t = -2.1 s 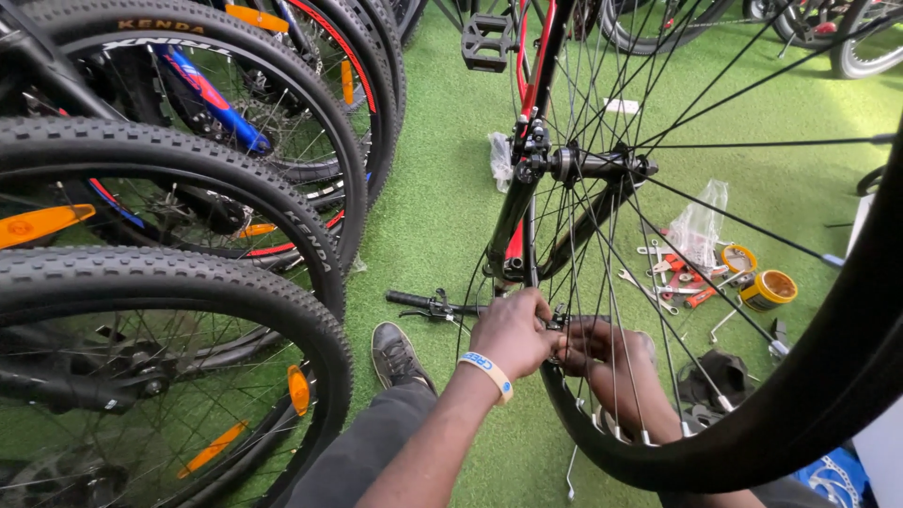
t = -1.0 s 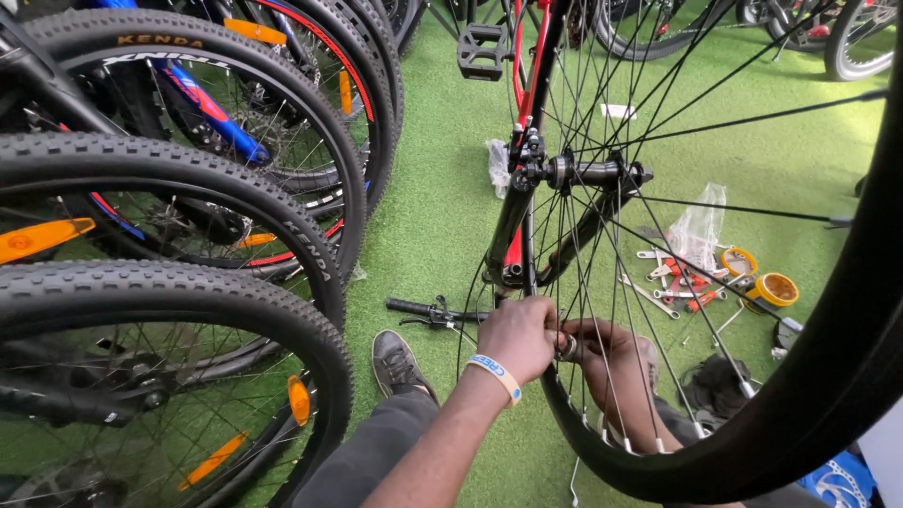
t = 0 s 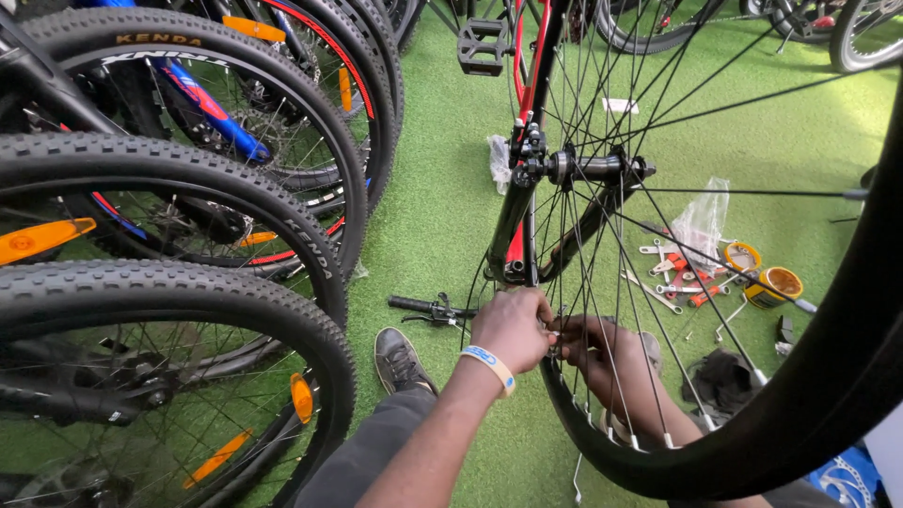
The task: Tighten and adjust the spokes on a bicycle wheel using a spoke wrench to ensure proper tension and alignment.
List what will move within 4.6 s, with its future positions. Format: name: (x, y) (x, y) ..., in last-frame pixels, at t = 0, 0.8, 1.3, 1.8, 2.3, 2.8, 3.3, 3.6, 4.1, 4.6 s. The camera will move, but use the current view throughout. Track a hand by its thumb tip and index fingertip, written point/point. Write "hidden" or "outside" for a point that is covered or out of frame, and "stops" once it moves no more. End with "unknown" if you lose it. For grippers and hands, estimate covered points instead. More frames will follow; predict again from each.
small round metal spoke wrench: (555, 340) (558, 342) (562, 343) (558, 343) (561, 337) (605, 310) (623, 294) stops
left hand: (558, 341)/(548, 323) (551, 338)/(551, 326) (547, 342)/(555, 324) (563, 343)/(558, 329) (556, 323)/(547, 318) (547, 313)/(564, 309) (478, 235)/(492, 238) (464, 242)/(475, 245) (484, 237)/(494, 243) (494, 236)/(504, 243)
right hand: (559, 350)/(558, 332) (558, 350)/(560, 340) (560, 350)/(562, 333) (556, 360)/(552, 347) (565, 340)/(570, 325) (604, 307)/(614, 299) (627, 290)/(635, 283) stops

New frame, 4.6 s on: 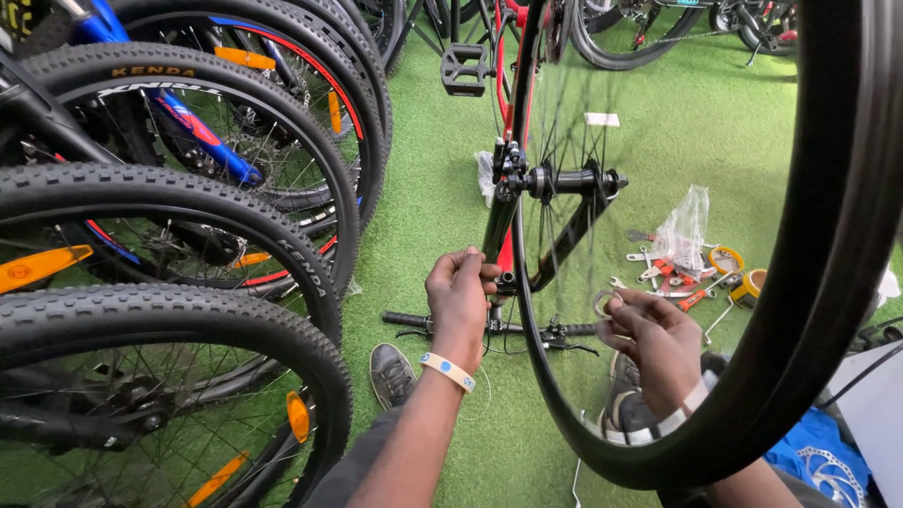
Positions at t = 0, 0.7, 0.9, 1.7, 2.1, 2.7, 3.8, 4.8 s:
left hand: (476, 253)/(485, 259) (477, 253)/(483, 259) (481, 253)/(488, 262) (582, 325)/(552, 338) (591, 323)/(559, 355) (550, 361)/(529, 311) (530, 325)/(508, 270) (530, 296)/(516, 240)

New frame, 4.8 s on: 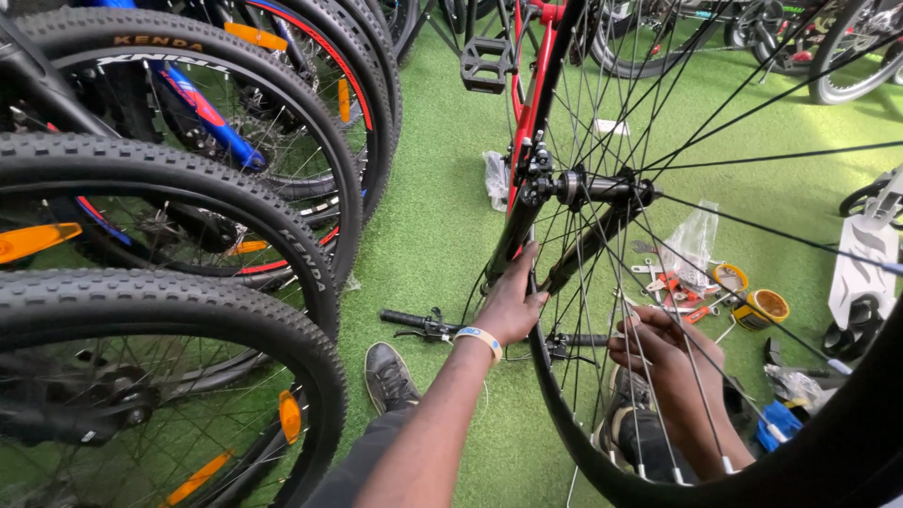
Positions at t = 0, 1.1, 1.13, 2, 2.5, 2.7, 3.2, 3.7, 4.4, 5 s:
small round metal spoke wrench: (625, 316) (594, 339) (589, 339) (566, 361) (564, 361) (565, 362) (558, 369) (562, 366) (563, 350) (565, 352)
left hand: (546, 297)/(535, 240) (565, 331)/(555, 294) (566, 331)/(555, 295) (574, 346)/(553, 302) (577, 350)/(554, 308) (576, 350)/(554, 311) (565, 369)/(554, 335) (548, 372)/(551, 331) (534, 343)/(552, 299) (550, 332)/(563, 334)
right hand: (626, 324)/(625, 312) (599, 333)/(599, 327) (592, 336)/(594, 329) (559, 378)/(565, 362) (557, 377)/(575, 376) (563, 382)/(565, 361) (568, 384)/(564, 361) (556, 370)/(549, 352) (571, 351)/(570, 336) (573, 351)/(572, 344)

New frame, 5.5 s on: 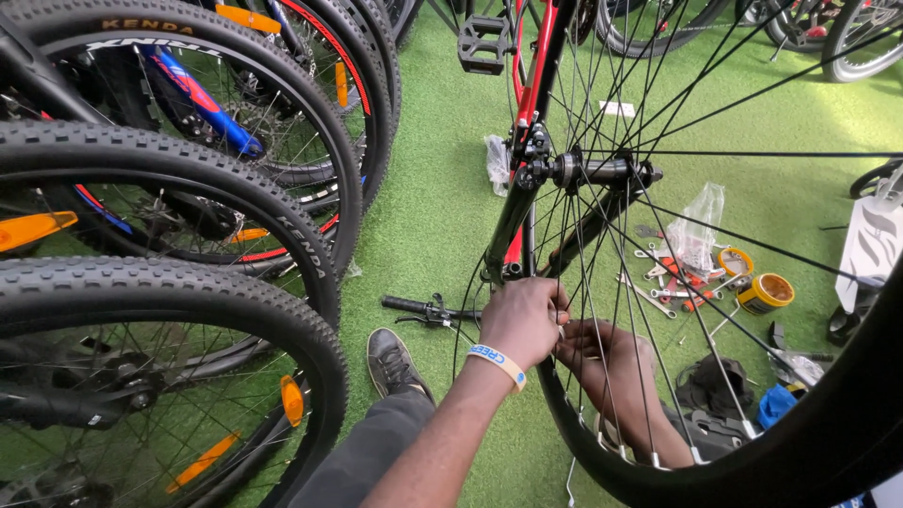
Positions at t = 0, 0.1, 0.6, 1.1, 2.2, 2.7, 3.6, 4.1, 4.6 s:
small round metal spoke wrench: (559, 332) (559, 332) (555, 336) (558, 343) (557, 342) (563, 353) (567, 347) (563, 348) (561, 342)
left hand: (551, 315)/(563, 316) (544, 315)/(563, 315) (535, 338)/(551, 332) (554, 344)/(550, 331) (559, 355)/(541, 299) (526, 320)/(554, 280) (553, 326)/(566, 315) (551, 327)/(566, 315) (555, 326)/(552, 335)
right hand: (554, 347)/(561, 335) (549, 346)/(560, 334) (553, 351)/(553, 334) (555, 359)/(548, 338) (564, 354)/(559, 337) (575, 365)/(563, 345) (562, 350)/(562, 332) (558, 346)/(557, 329) (561, 360)/(556, 328)

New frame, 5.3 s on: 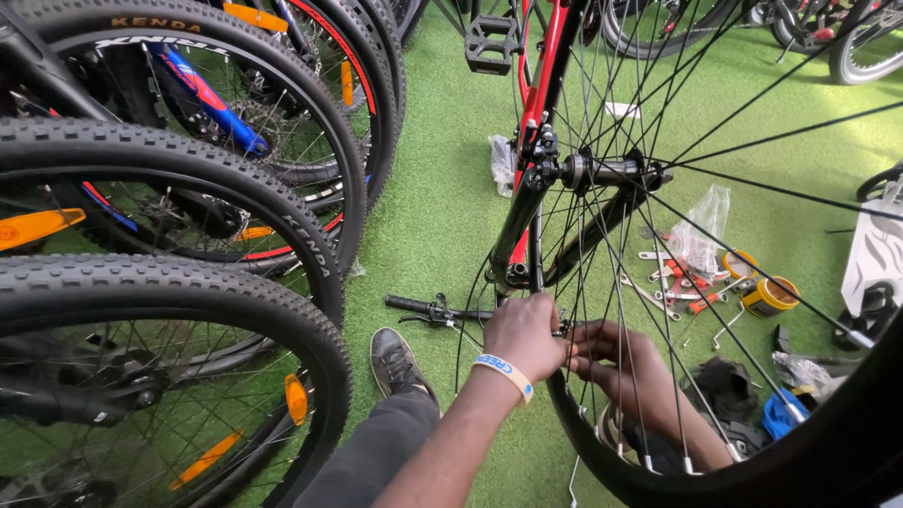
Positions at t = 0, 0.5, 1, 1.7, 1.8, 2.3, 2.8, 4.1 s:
left hand: (560, 347)/(553, 331) (588, 365)/(550, 328) (571, 367)/(544, 334) (555, 325)/(563, 324) (560, 322)/(561, 326) (559, 324)/(560, 328) (547, 334)/(559, 337) (533, 355)/(556, 336)
right hand: (568, 368)/(569, 342) (565, 372)/(555, 353) (561, 362)/(566, 341) (578, 339)/(578, 326) (566, 344)/(565, 330) (557, 353)/(565, 332) stops

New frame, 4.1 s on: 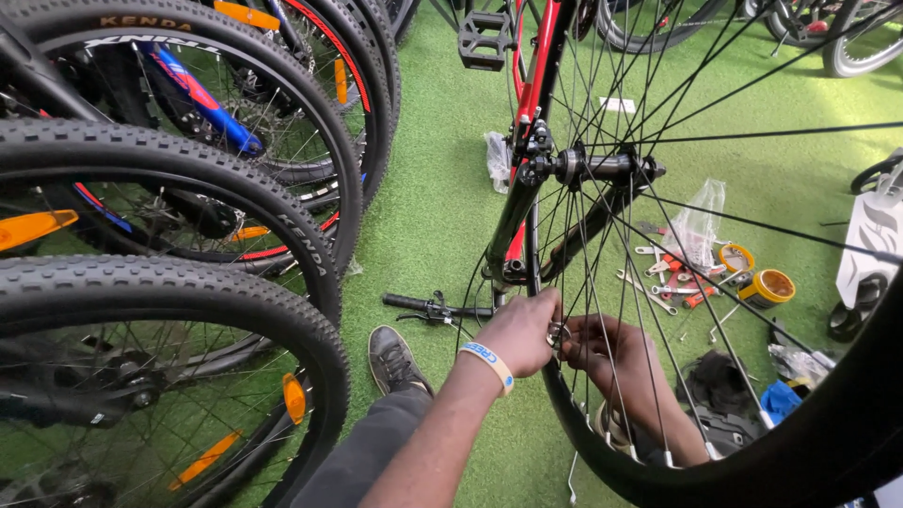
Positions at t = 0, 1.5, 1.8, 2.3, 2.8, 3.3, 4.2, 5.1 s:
small round metal spoke wrench: (556, 337) (557, 343) (553, 337) (555, 338) (558, 339) (555, 335) (588, 322) (593, 320)
left hand: (532, 350)/(555, 331) (539, 352)/(554, 340) (554, 354)/(550, 352) (547, 334)/(542, 312) (572, 354)/(551, 331) (556, 340)/(555, 328) (551, 307)/(552, 310) (581, 325)/(548, 264)
right hand: (561, 348)/(565, 330) (555, 361)/(558, 348) (557, 348)/(564, 333) (554, 355)/(554, 340) (561, 354)/(559, 336) (552, 350)/(551, 336) (590, 326)/(595, 313) (601, 328)/(605, 313)

